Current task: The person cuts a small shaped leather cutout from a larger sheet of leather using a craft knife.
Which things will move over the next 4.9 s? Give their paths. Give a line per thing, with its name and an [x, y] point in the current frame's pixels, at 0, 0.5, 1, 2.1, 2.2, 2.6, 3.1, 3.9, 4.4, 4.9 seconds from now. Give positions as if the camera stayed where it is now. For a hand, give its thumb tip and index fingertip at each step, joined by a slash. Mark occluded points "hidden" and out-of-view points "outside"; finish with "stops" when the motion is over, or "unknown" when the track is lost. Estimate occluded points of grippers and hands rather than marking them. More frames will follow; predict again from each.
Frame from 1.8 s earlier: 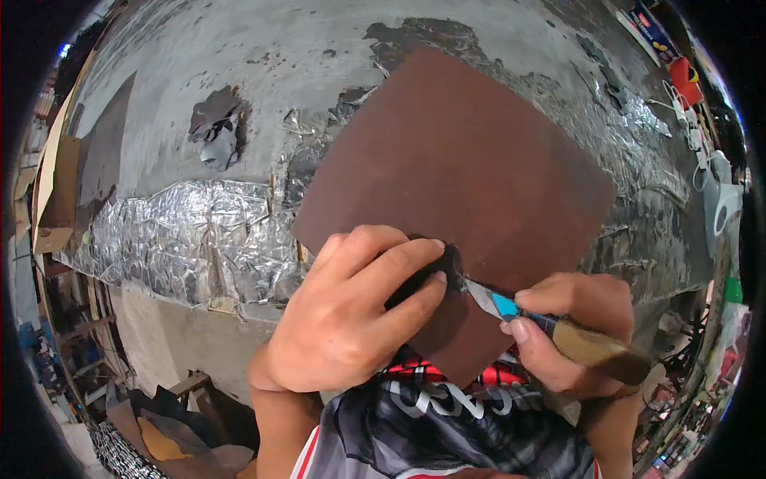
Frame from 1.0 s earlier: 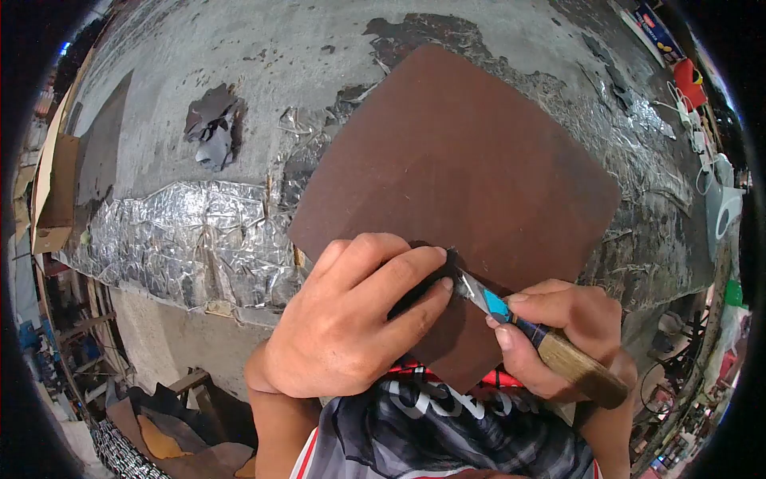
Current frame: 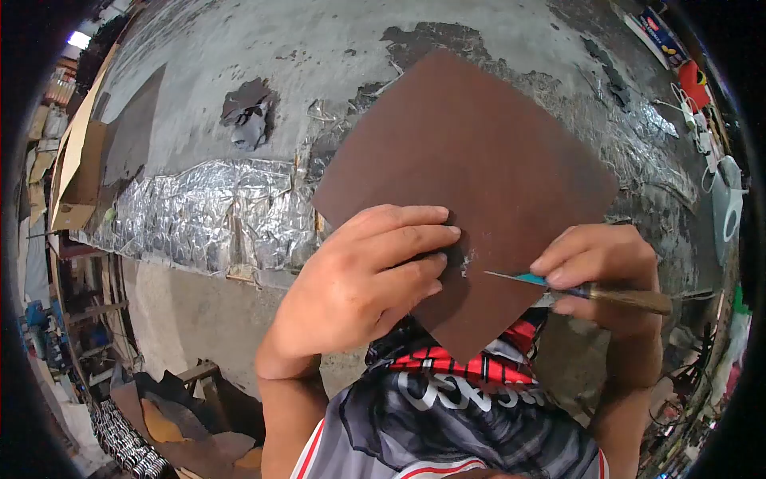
craft knife with wooden handle and blue tape: [580, 290] [542, 292] [533, 290] [538, 320] [527, 325] [513, 324] [508, 326] [507, 331] [511, 333] [518, 342]
small dark leather cutout: [450, 255] [441, 245] [439, 245] [438, 242] [439, 245] [439, 242] stops
left hand: [434, 299]/[440, 266] [415, 290]/[423, 256] [410, 287]/[424, 255] [413, 278]/[416, 255] stops
right hand: [553, 320]/[553, 283] [517, 313]/[507, 279] [504, 304]/[498, 282] [511, 326]/[510, 307] [502, 328]/[494, 310] [505, 328]/[478, 307] [504, 334]/[478, 309] [502, 334]/[477, 312] [504, 330]/[481, 310] [513, 336]/[489, 319]

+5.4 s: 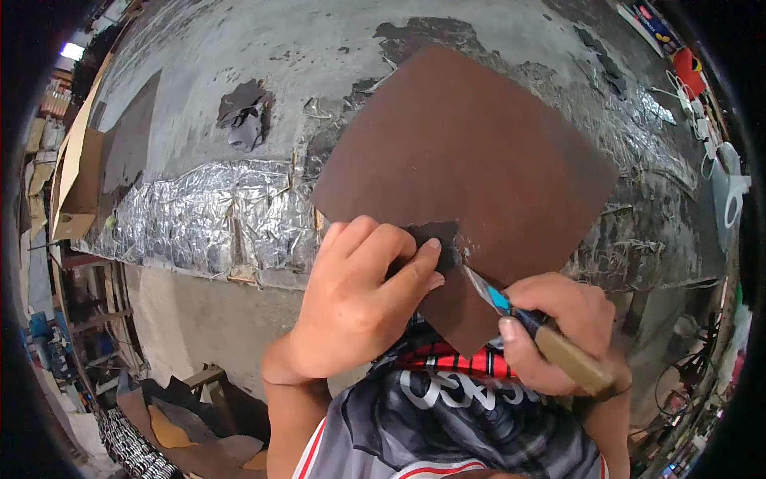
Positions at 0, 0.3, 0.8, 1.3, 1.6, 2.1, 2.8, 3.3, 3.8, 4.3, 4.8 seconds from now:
craft knife with wooden handle and blue tape: [536, 331] [536, 319] [534, 313] [542, 306] [542, 300] [533, 302] [559, 284] [612, 275] [546, 318] [510, 327] [496, 317]
small dark leather cutout: [438, 237] [438, 247] [440, 247] [441, 247] [436, 250] [436, 249] [436, 252] hidden hidden hidden hidden
left hand: [418, 292]/[431, 257] [424, 286]/[443, 262] [423, 288]/[442, 266] [424, 289]/[442, 265] [416, 293]/[431, 270] [418, 293]/[434, 270] [412, 286]/[422, 263] [440, 341]/[437, 264] [423, 337]/[422, 278] [425, 336]/[420, 281] [422, 337]/[417, 286]
right hand: [499, 327]/[513, 299] [494, 313]/[511, 286] [498, 312]/[509, 285] [502, 302]/[507, 283] [499, 298]/[509, 275] [486, 301]/[498, 273] [522, 293]/[526, 274] [566, 237]/[568, 204] [514, 314]/[517, 281] [473, 326]/[486, 291] [460, 306]/[470, 277]

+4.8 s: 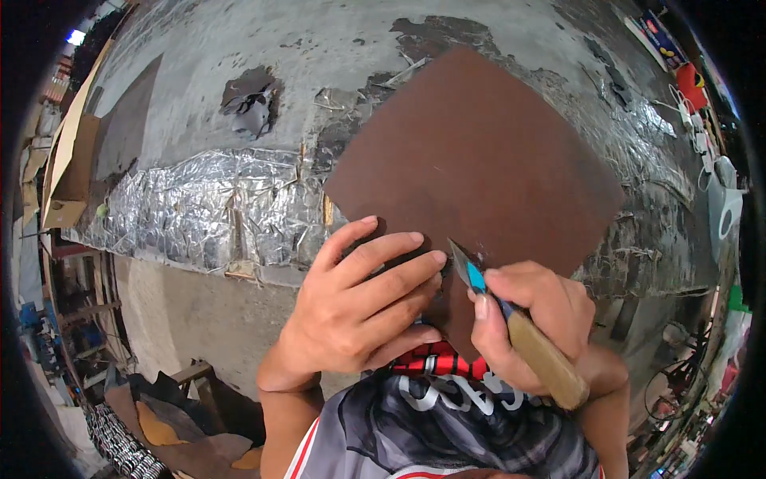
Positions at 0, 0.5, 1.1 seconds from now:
craft knife with wooden handle and blue tape: [512, 319] [520, 342] [517, 337]
left hand: [432, 339]/[429, 287] [426, 332]/[432, 289] [416, 317]/[427, 290]
right hand: [474, 308]/[489, 278] [485, 333]/[502, 308] [473, 328]/[491, 299]

